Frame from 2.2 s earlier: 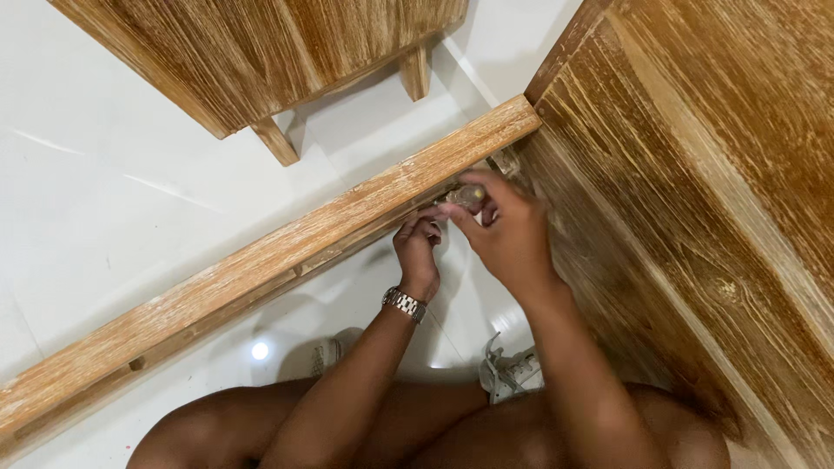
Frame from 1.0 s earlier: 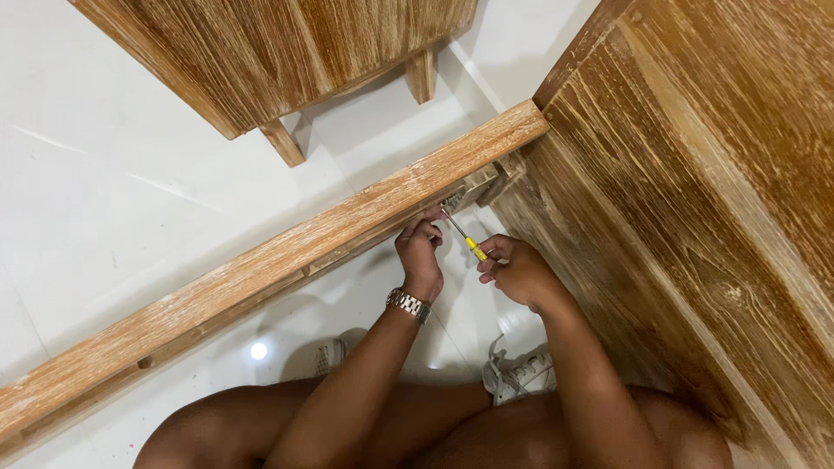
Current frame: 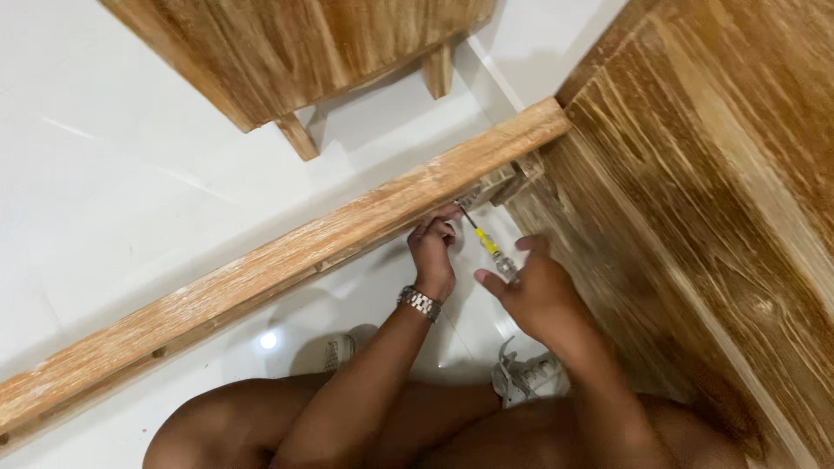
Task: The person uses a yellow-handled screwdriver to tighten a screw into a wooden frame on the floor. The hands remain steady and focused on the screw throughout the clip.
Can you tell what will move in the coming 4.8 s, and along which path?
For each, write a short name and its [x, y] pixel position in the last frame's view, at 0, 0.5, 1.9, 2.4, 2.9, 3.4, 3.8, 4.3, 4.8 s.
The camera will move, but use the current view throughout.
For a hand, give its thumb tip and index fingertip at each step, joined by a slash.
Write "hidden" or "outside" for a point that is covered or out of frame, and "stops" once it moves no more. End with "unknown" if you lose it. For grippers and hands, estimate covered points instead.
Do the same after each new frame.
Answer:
yellow-handled screwdriver: [487, 242] [480, 193] [489, 248] [482, 248] [488, 212] [498, 206] [495, 275] [488, 256] [480, 248]
right hand: [486, 274]/[524, 249] [475, 210]/[496, 181] [502, 264]/[495, 254] [490, 264]/[500, 261] [497, 250]/[512, 194] [479, 203]/[492, 194] [511, 290]/[496, 268] [499, 276]/[491, 262] [489, 268]/[483, 255]

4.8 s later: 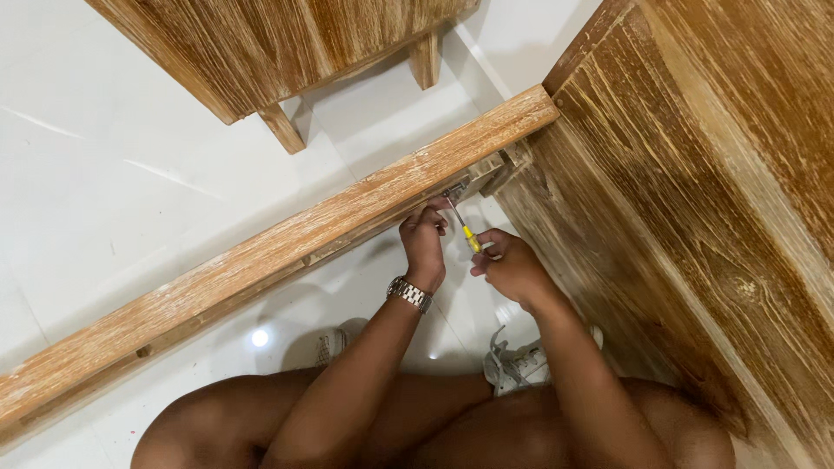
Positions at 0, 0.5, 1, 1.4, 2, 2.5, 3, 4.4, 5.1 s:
yellow-handled screwdriver: [470, 238] [472, 243] [477, 208] [462, 196] [482, 244] [477, 242] [469, 235] [474, 214] [470, 195]
right hand: [480, 258]/[473, 246] [482, 284]/[497, 254] [491, 257]/[497, 197] [459, 210]/[467, 182] [490, 258]/[480, 233] [488, 255]/[478, 241] [475, 248]/[475, 242] [481, 245]/[514, 186] [473, 201]/[474, 187]

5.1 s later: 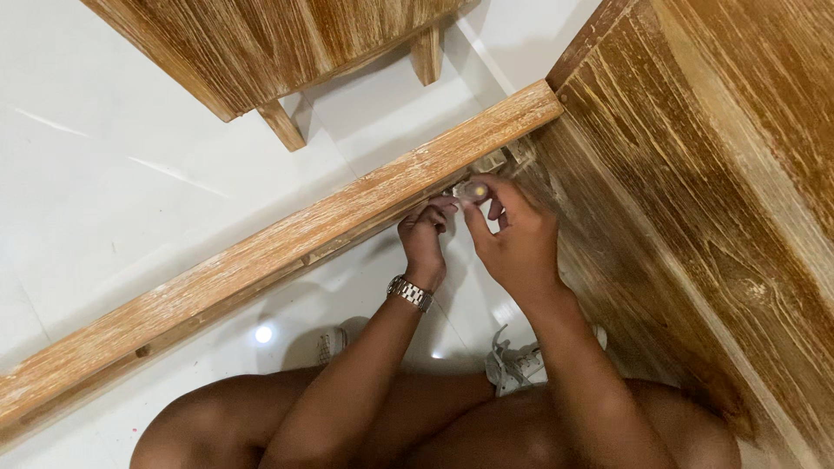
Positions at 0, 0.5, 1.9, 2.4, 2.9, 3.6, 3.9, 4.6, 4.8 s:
yellow-handled screwdriver: [470, 193] [498, 225] [479, 239] [472, 236] [470, 177] [497, 199] [478, 244] stops
right hand: [473, 198]/[475, 184] [517, 230]/[526, 226] [490, 257]/[482, 245] [480, 249]/[500, 242] [474, 246]/[489, 186] [505, 207]/[517, 192] [493, 258]/[482, 233] [495, 253]/[482, 236] [492, 248]/[482, 236]

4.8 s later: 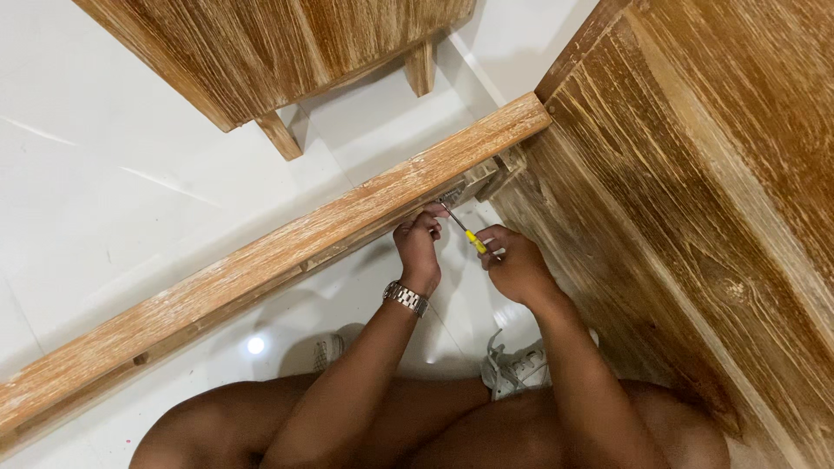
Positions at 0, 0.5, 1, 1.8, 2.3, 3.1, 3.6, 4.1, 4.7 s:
yellow-handled screwdriver: [476, 242] [470, 241] [467, 188] [487, 251] [475, 240] [458, 244] [464, 245] [469, 222] [461, 200]
right hand: [488, 252]/[477, 240] [480, 262]/[495, 251] [476, 247]/[486, 184] [503, 258]/[486, 244] [487, 262]/[479, 247] [464, 272]/[460, 265] [471, 283]/[487, 256] [484, 261]/[491, 209] [450, 206]/[459, 190]

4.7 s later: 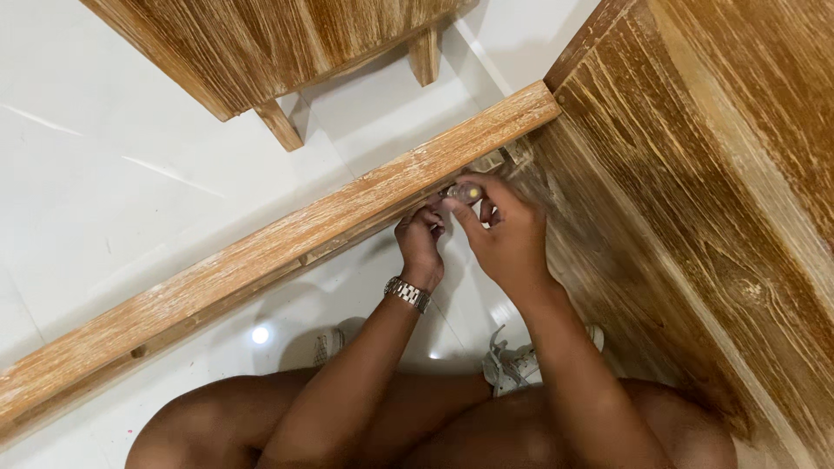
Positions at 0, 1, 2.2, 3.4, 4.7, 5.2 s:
yellow-handled screwdriver: [463, 194] [474, 236] [470, 217] [470, 220] [464, 246] [463, 241]
left hand: [437, 219]/[437, 210] [437, 215]/[436, 212] [438, 216]/[439, 206] [434, 217]/[443, 215] [437, 217]/[439, 213] [448, 214]/[455, 212]
right hand: [452, 200]/[461, 183] [488, 252]/[478, 239] [484, 246]/[500, 202] [507, 231]/[515, 222] [480, 286]/[470, 280] [471, 276]/[470, 259]

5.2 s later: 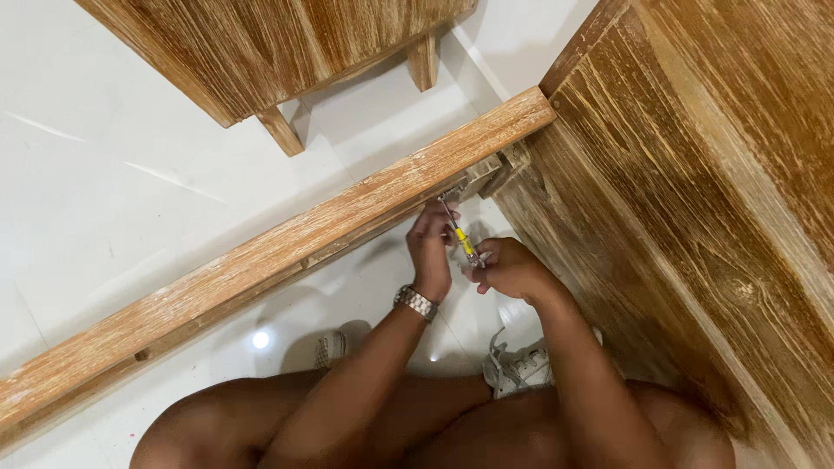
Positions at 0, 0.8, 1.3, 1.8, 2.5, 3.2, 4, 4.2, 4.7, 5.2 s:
yellow-handled screwdriver: [464, 242] [467, 240] [466, 183] [484, 207] [482, 233] [485, 231] [459, 241] [453, 240] [469, 250] [467, 244]
right hand: [471, 278]/[471, 261] [461, 287]/[488, 256] [457, 230]/[481, 187] [497, 200]/[507, 198] [497, 252]/[508, 247] [497, 247]/[513, 248] [464, 266]/[479, 264] [459, 269]/[469, 264] [481, 268]/[472, 246] [478, 260]/[469, 238]

